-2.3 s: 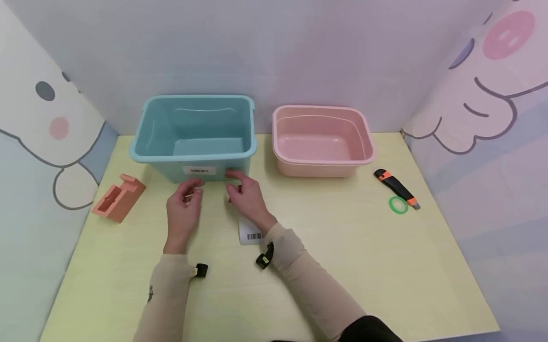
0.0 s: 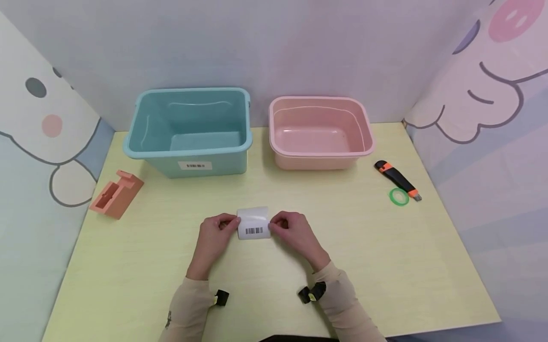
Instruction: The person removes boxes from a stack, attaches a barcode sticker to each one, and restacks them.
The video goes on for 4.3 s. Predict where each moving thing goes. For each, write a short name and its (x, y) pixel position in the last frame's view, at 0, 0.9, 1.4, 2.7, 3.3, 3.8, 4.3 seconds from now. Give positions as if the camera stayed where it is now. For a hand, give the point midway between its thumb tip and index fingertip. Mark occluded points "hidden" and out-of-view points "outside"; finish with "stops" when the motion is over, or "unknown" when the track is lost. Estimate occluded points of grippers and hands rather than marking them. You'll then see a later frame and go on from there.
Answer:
white sticker backing sheet: (253, 222) (254, 219) (256, 213) (257, 207) (254, 207) (250, 207) (246, 210)
white barcode sticker: (254, 231) (255, 227) (257, 222) (259, 218) (255, 220) (251, 220) (246, 223)
left hand: (237, 222) (238, 220) (239, 213) (240, 209) (235, 209) (232, 208) (227, 209)
right hand: (270, 229) (272, 215) (272, 212) (274, 215) (270, 217) (265, 223) (261, 233)

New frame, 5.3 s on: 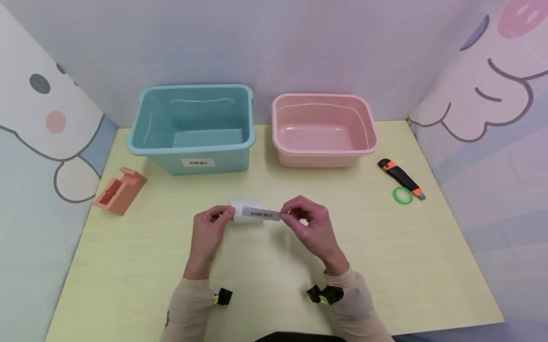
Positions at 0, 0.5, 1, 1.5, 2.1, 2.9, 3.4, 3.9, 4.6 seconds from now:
white barcode sticker: (261, 214) (269, 206) (268, 207) (267, 209) (271, 210) (275, 203) (290, 195) (305, 185) (319, 172)
left hand: (232, 212) (234, 217) (229, 209) (246, 211) (251, 212) (256, 208) (275, 203) (293, 193) (307, 177)
right hand: (282, 218) (289, 213) (288, 212) (286, 213) (291, 210) (292, 207) (305, 201) (318, 192) (331, 178)

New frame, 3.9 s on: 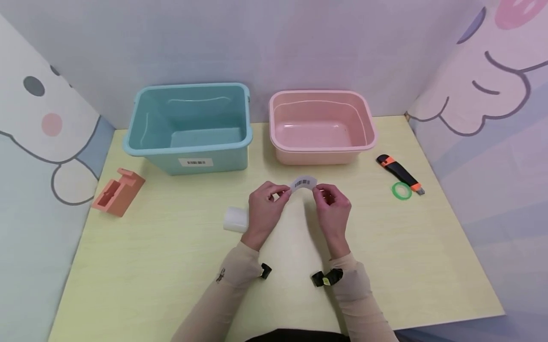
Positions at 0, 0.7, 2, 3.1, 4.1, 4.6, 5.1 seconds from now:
white barcode sticker: (303, 182) (317, 170) (322, 161) stops
left hand: (292, 191) (305, 175) (312, 166) (310, 164) (313, 165) stops
right hand: (316, 190) (330, 175) (334, 168) (334, 164) stops

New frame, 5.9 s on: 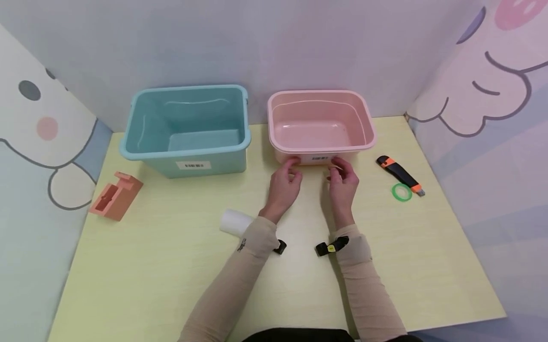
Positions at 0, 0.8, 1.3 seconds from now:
left hand: (301, 166) (266, 174) (202, 169)

